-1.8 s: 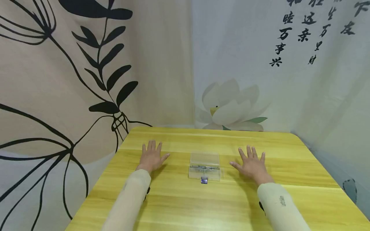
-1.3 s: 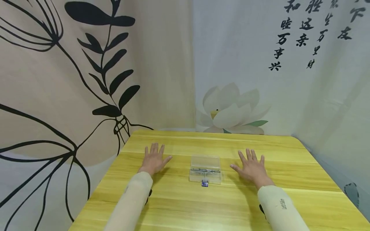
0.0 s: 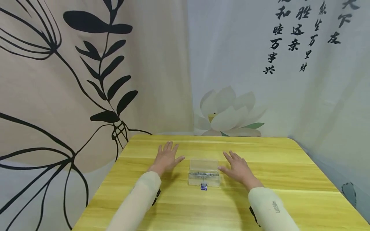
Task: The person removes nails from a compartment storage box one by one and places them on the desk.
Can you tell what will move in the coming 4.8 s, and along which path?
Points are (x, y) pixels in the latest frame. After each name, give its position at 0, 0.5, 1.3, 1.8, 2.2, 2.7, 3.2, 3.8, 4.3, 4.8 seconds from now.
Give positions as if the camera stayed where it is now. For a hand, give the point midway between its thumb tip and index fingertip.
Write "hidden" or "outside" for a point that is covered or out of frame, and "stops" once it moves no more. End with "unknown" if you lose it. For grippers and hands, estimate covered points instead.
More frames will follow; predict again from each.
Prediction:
left hand: (178, 150) (184, 151) (192, 158) (195, 159) (197, 164) (197, 167) (196, 171) (196, 172) stops
right hand: (218, 160) (215, 164) (211, 172) (211, 174) stops

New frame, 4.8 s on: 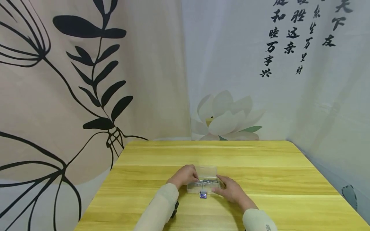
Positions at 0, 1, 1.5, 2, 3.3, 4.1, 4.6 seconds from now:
thin silver nail: hidden (192, 171) (172, 162) (168, 165) (166, 167) (166, 167) hidden
left hand: (195, 181) (183, 172) (164, 163) (161, 165) (158, 168) (158, 166) (168, 162)

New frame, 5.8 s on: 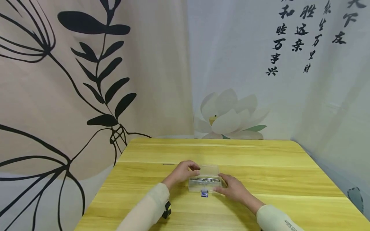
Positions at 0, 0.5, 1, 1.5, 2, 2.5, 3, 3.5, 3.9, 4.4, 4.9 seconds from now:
thin silver nail: hidden hidden hidden hidden hidden hidden (204, 178) (200, 171) (193, 167) (180, 165) (170, 165)
left hand: (197, 170) (198, 173) (198, 176) (197, 178) (198, 180) (197, 180) (197, 179) (193, 172) (186, 167) (173, 165) (165, 165)

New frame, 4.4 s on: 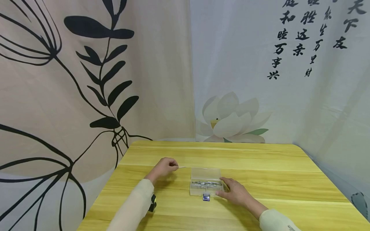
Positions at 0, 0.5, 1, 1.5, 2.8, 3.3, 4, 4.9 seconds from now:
thin silver nail: (182, 167) (171, 168) (169, 168) (169, 169) (170, 169) hidden hidden (170, 169)
left hand: (175, 167) (167, 168) (164, 168) (165, 169) (164, 167) (176, 164) (192, 168) (204, 179)

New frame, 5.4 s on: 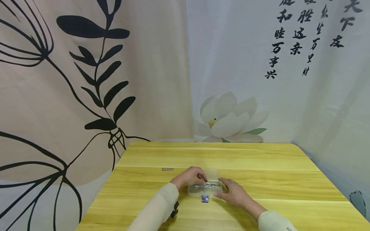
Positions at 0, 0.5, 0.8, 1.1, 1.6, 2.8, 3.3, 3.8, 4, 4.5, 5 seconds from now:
thin silver nail: hidden hidden hidden hidden (209, 183) (190, 173) (176, 171) (166, 170) stops
left hand: (203, 183) (203, 185) (203, 185) (203, 185) (203, 185) (182, 173) (168, 171) (160, 170) stops

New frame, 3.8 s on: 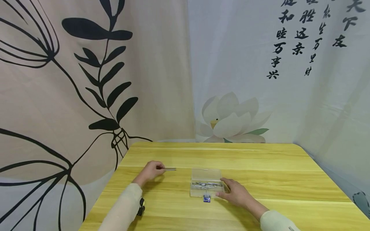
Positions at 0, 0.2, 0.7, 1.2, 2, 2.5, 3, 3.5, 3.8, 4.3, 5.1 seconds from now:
left hand: (163, 170) (162, 171) (163, 172) (162, 171) (162, 171) (165, 166) (181, 165) (193, 169) (199, 173) (202, 178) (198, 183)

